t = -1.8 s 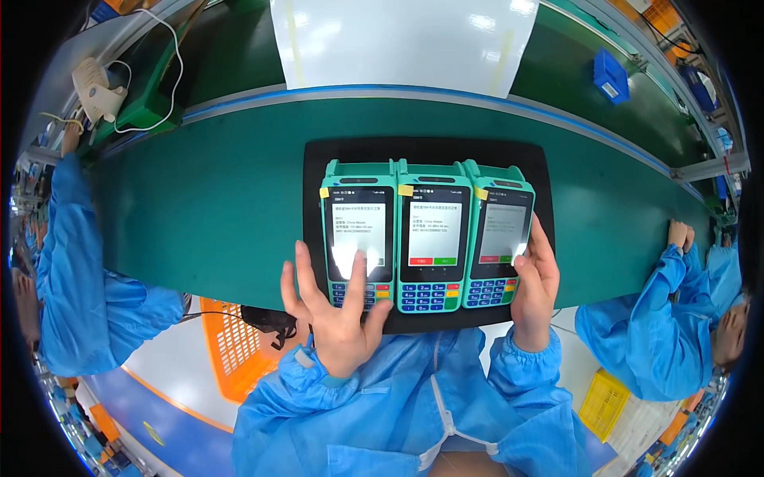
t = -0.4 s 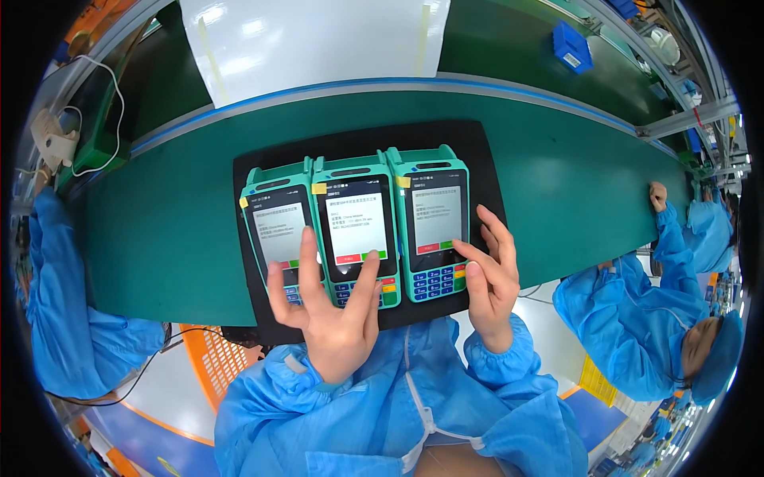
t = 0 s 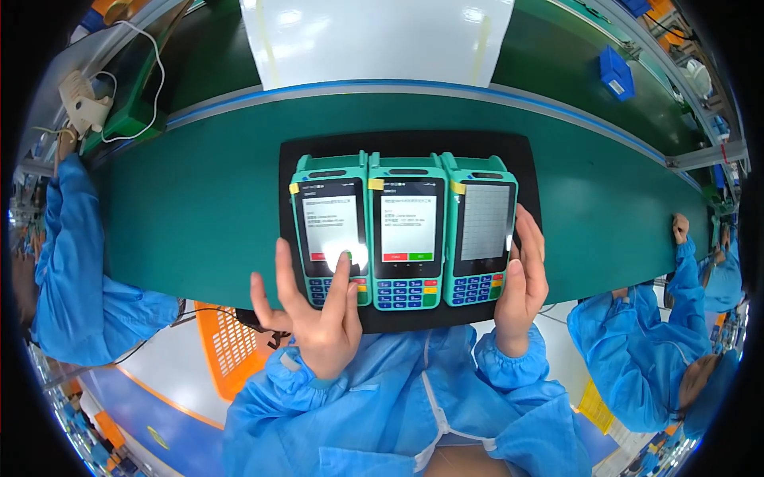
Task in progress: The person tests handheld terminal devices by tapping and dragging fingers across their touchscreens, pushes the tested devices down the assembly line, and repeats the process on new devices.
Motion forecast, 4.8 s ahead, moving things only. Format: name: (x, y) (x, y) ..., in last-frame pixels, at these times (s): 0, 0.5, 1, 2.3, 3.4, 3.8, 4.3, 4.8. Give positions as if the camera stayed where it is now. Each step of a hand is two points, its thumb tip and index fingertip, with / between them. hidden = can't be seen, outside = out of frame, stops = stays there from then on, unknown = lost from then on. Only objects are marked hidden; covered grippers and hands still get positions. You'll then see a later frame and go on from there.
left hand: (346, 287)/(341, 264) (339, 280)/(341, 258) (415, 224)/(426, 196) (416, 284)/(429, 264) (402, 244)/(414, 219) (401, 253)/(417, 230) (392, 290)/(401, 267) (379, 250)/(395, 226)
right hand: (513, 262)/(517, 218) (517, 259)/(514, 220) (486, 219)/(470, 193) (469, 277)/(454, 258) (485, 240)/(468, 219) (497, 249)/(480, 229) (494, 283)/(478, 265) (502, 250)/(486, 232)

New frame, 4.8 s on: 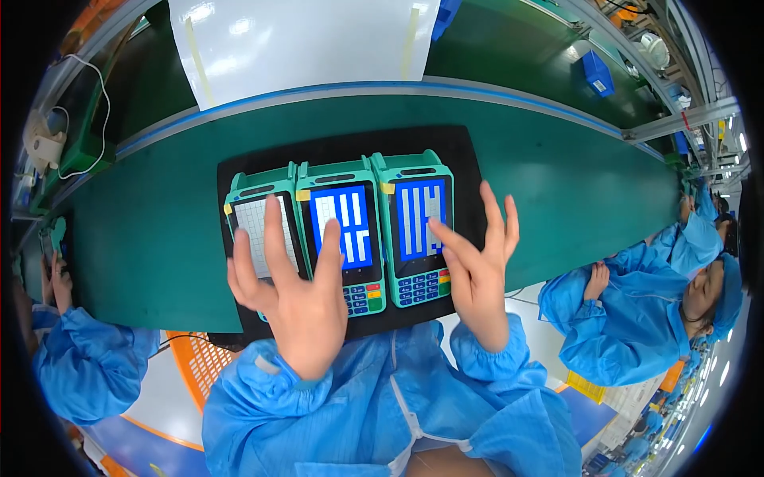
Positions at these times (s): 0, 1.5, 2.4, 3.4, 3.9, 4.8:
black foam mat: (352, 230) (354, 232) (415, 221) stops
green handheld payment terminal: (264, 241) (268, 243) (362, 218) stops
green handheld payment terminal: (341, 235) (342, 237) (432, 212) (426, 208) stops
green handheld payment terminal: (418, 228) (419, 227) (492, 201) stops
left hand: (318, 262)/(329, 237) (227, 270)/(223, 255) (308, 257)/(296, 229) (308, 258)/(297, 229) (306, 255)/(295, 226) (313, 261)/(296, 231)
right hand: (451, 249)/(431, 232) (447, 270)/(426, 253) (467, 236)/(451, 214) (411, 198)/(387, 172) (412, 273)/(385, 248) (370, 203)/(341, 179)

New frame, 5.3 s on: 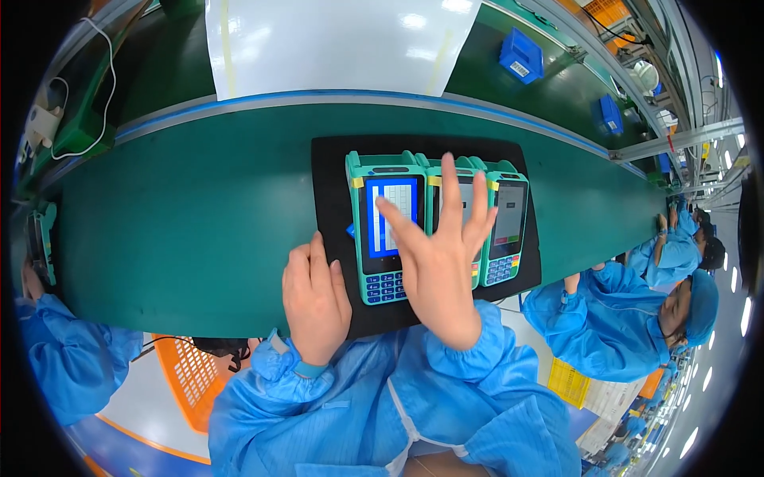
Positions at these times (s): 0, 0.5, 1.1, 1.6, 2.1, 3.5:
left hand: (333, 267)/(319, 234) (332, 264)/(319, 232) (327, 265)/(316, 233) (325, 263)/(314, 231) (324, 263)/(313, 232) (121, 268)/(117, 277)
right hand: (405, 234)/(380, 209) (417, 270)/(393, 251) (419, 279)/(394, 259) (410, 239)/(391, 211) (414, 278)/(390, 255) (198, 249)/(191, 219)

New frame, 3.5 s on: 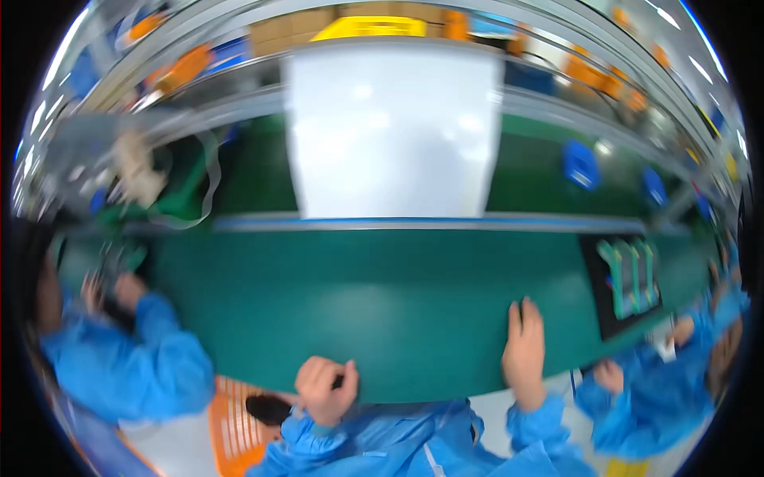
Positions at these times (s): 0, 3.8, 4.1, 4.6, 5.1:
black foam mat: (117, 277) (272, 303) (262, 302) stops
green handheld payment terminal: hidden (236, 272) (200, 258) (198, 258) (160, 205)
green handheld payment terminal: hidden (307, 282) (264, 264) (256, 273) (247, 262)
green handheld payment terminal: hidden (387, 296) (324, 269) (327, 271) (331, 279)
left hand: (349, 365)/(343, 377) (157, 268)/(147, 248) (134, 257)/(134, 230) (219, 211)/(251, 203) (172, 142)/(201, 139)
right hand: (514, 333)/(516, 306) (349, 462)/(340, 428) outside/(291, 444) (364, 265)/(371, 237) (358, 291)/(375, 243)

